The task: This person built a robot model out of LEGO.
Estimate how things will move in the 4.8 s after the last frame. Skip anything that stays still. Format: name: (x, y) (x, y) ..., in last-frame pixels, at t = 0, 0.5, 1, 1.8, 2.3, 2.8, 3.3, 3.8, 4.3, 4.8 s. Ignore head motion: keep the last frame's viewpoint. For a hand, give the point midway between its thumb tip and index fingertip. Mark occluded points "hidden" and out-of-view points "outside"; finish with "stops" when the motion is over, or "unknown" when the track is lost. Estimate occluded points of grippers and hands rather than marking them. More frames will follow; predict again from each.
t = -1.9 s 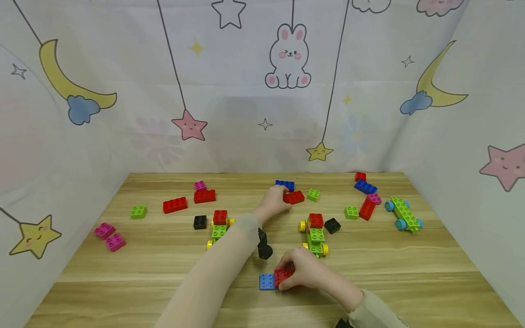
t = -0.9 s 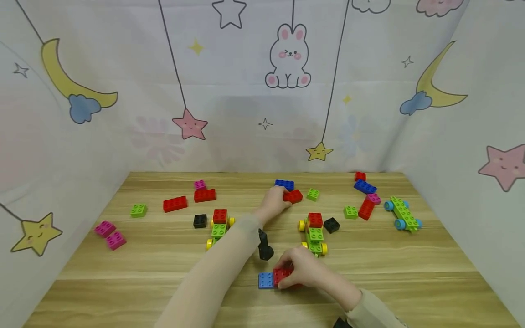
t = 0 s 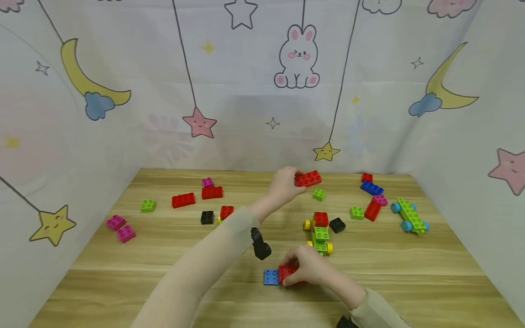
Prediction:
red 2x4 brick: (308, 179) (310, 178) (299, 198) (271, 237) (266, 260) (264, 270) stops
left hand: (300, 181) (304, 182) (291, 200) (264, 238) (257, 260) (255, 270) (256, 274) stops

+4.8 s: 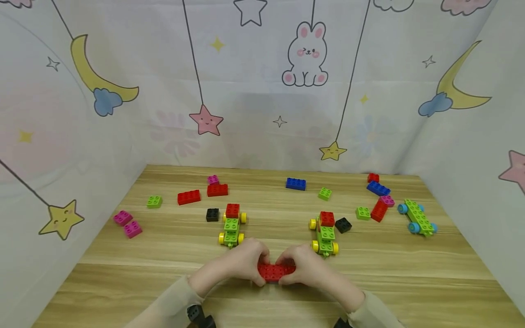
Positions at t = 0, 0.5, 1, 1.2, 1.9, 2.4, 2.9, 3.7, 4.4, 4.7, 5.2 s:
red 2x4 brick: (270, 272) (270, 272) (270, 272) (270, 273) (269, 272) (269, 272) (268, 267) (272, 250) (270, 241) stops
red brick on light blue plate: (288, 271) (287, 271) (287, 270) (288, 271) (287, 271) (286, 271) (287, 265) (290, 248) (288, 240) stops
left hand: (261, 274) (261, 275) (261, 274) (261, 274) (261, 274) (261, 275) (262, 270) (251, 225) (233, 205) stops
right hand: (273, 272) (273, 273) (273, 274) (273, 274) (271, 274) (271, 276) (270, 269) (273, 250) (271, 243) stops

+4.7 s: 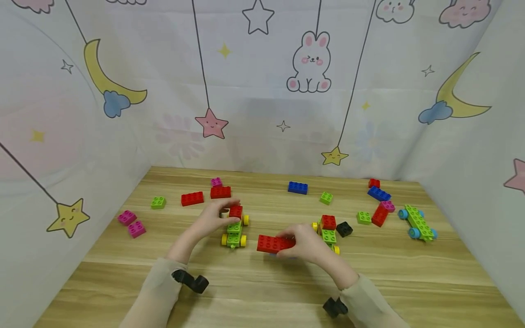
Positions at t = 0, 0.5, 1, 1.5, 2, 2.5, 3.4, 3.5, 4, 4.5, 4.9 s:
red 2x4 brick: (271, 243) (270, 244) (270, 241) (270, 234) (271, 225) (270, 227) stops
red brick on light blue plate: (289, 243) (289, 243) (288, 241) (289, 234) (289, 225) stops
green car with yellow wheels and red brick: (235, 228) (234, 228) (235, 231) (242, 237) (252, 246) (260, 252) stops
left hand: (237, 208) (237, 210) (237, 213) (243, 219) (254, 228) (262, 236) (263, 236) (263, 236) (263, 236) (264, 236) (259, 229)
right hand: (272, 244) (271, 244) (271, 241) (271, 234) (270, 226) (271, 228) stops

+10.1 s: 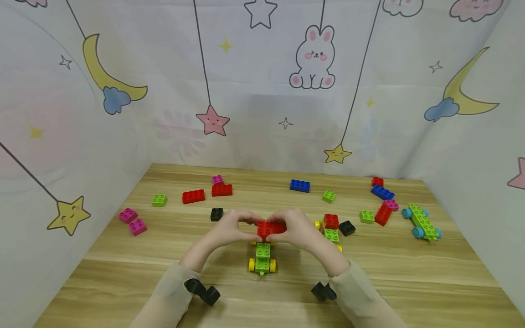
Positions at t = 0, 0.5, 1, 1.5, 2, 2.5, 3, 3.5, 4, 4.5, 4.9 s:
red 2x4 brick: (269, 228) (273, 231) (273, 231) (273, 231) (280, 229) (281, 229) (282, 228) (283, 224) stops
red brick on light blue plate: (285, 228) (296, 234) (296, 234) (296, 234) (299, 233) (300, 233) (300, 232) (301, 227) stops
green car with yellow wheels and red brick: (331, 235) (331, 235) (331, 235) (331, 235) (331, 235) (330, 236) (328, 239) (317, 247) (312, 252) stops
left hand: (259, 228) (262, 222) (276, 212) (292, 222) (292, 231) (292, 231) (292, 231) (293, 226) stops
right hand: (261, 228) (275, 216) (299, 207) (322, 209) (325, 216) (323, 218) (320, 220) (310, 228) (303, 233) stops

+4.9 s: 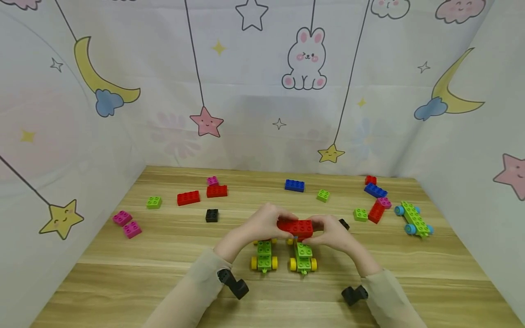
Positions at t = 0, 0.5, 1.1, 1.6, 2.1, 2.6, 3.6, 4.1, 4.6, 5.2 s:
left hand: (291, 227) (291, 229) (291, 228) (291, 229) (291, 229) (291, 229) (290, 229) (290, 224) (271, 219) (264, 228)
right hand: (295, 233) (295, 233) (298, 226) (298, 227) (298, 228) (298, 228) (298, 228) (298, 228) (295, 225) (276, 226)

